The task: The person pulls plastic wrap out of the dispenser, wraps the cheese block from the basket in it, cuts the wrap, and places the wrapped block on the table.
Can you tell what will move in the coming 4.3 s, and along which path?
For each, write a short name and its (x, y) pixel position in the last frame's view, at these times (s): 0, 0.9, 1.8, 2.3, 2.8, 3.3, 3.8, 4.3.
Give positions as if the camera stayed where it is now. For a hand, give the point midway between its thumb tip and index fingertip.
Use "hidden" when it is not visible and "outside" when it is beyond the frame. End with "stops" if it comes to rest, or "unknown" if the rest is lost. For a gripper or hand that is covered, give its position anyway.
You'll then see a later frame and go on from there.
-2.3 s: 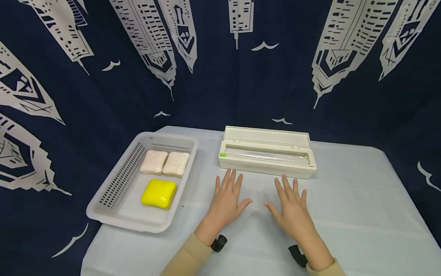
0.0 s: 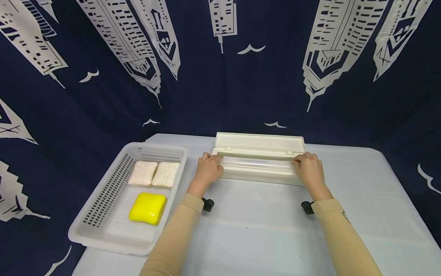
clear plastic wrap sheet: (258, 163) (260, 163) (261, 156) (262, 146) (263, 136) (265, 128) (266, 127) (265, 151)
left hand: (226, 160) (226, 158) (224, 144) (223, 125) (223, 105) (219, 91) (216, 92) (214, 137)
right hand: (299, 161) (302, 163) (309, 150) (319, 131) (327, 115) (339, 96) (347, 95) (351, 144)

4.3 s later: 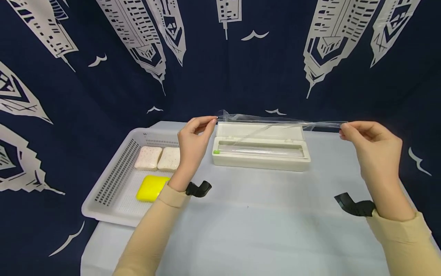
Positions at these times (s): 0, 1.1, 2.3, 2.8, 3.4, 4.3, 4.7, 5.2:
clear plastic wrap sheet: (269, 131) (261, 194) (259, 200) stops
left hand: (220, 119) (210, 225) (212, 233) (217, 239) (216, 237) (182, 186) (148, 157) (158, 175)
right hand: (347, 126) (333, 243) (309, 250) (311, 250) (306, 248) (303, 244) stops

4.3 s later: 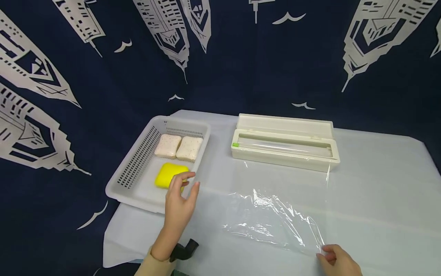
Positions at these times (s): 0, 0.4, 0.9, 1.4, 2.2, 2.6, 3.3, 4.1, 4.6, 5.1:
yellow cheese block: (172, 175) (172, 175) (172, 175) (173, 176) (170, 164) (174, 146) (248, 183) (275, 205) stops
left hand: (201, 180) (168, 147) (177, 165) (175, 173) (172, 161) (175, 146) (246, 180) (275, 203) (279, 203) (272, 200)

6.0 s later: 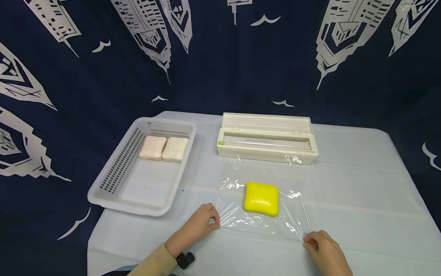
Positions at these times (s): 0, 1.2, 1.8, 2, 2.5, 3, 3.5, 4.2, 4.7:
yellow cheese block: (261, 199) (261, 199) (261, 199) (261, 199) (261, 199) (262, 198) (263, 191) (263, 170) (263, 165)
clear plastic wrap sheet: (263, 192) (264, 185) (263, 185) (263, 185) (264, 184) (264, 183) (264, 178) (264, 167) (263, 163)
left hand: (223, 228) (226, 196) (226, 200) (223, 198) (245, 205) (249, 206) (249, 196) (255, 166) (255, 157)
right hand: (309, 245) (312, 211) (307, 208) (314, 206) (288, 214) (280, 213) (286, 200) (282, 169) (282, 159)

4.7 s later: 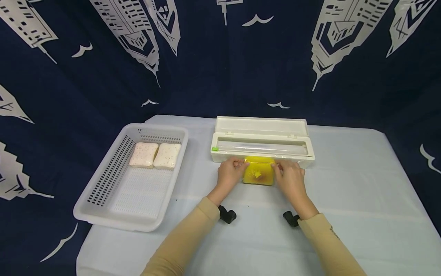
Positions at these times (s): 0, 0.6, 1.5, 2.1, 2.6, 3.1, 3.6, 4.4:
green slide cutter: (214, 149) (214, 149) (215, 149) (225, 150) (281, 153) hidden hidden hidden
left hand: (251, 163) (223, 147) (226, 150) (230, 150) (230, 150) (230, 150) (233, 151) (233, 158)
right hand: (278, 164) (277, 154) (221, 149) (232, 150) (285, 153) unknown

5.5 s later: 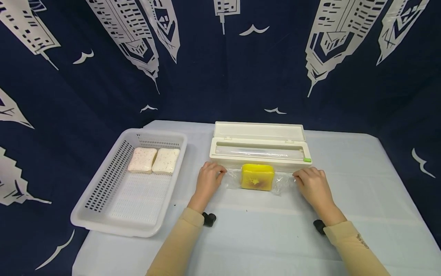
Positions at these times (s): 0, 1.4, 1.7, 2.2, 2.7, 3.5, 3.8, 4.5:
yellow cheese block: (257, 177) (257, 177) (257, 177) (257, 177) (257, 175) (253, 176) (253, 176) (257, 207)
clear plastic wrap sheet: (258, 178) (258, 177) (258, 176) (258, 176) (255, 175) (250, 177) (253, 178) (256, 211)
left hand: (230, 172) (234, 169) (239, 167) (241, 168) (242, 179) (257, 186) (250, 180) (251, 202)

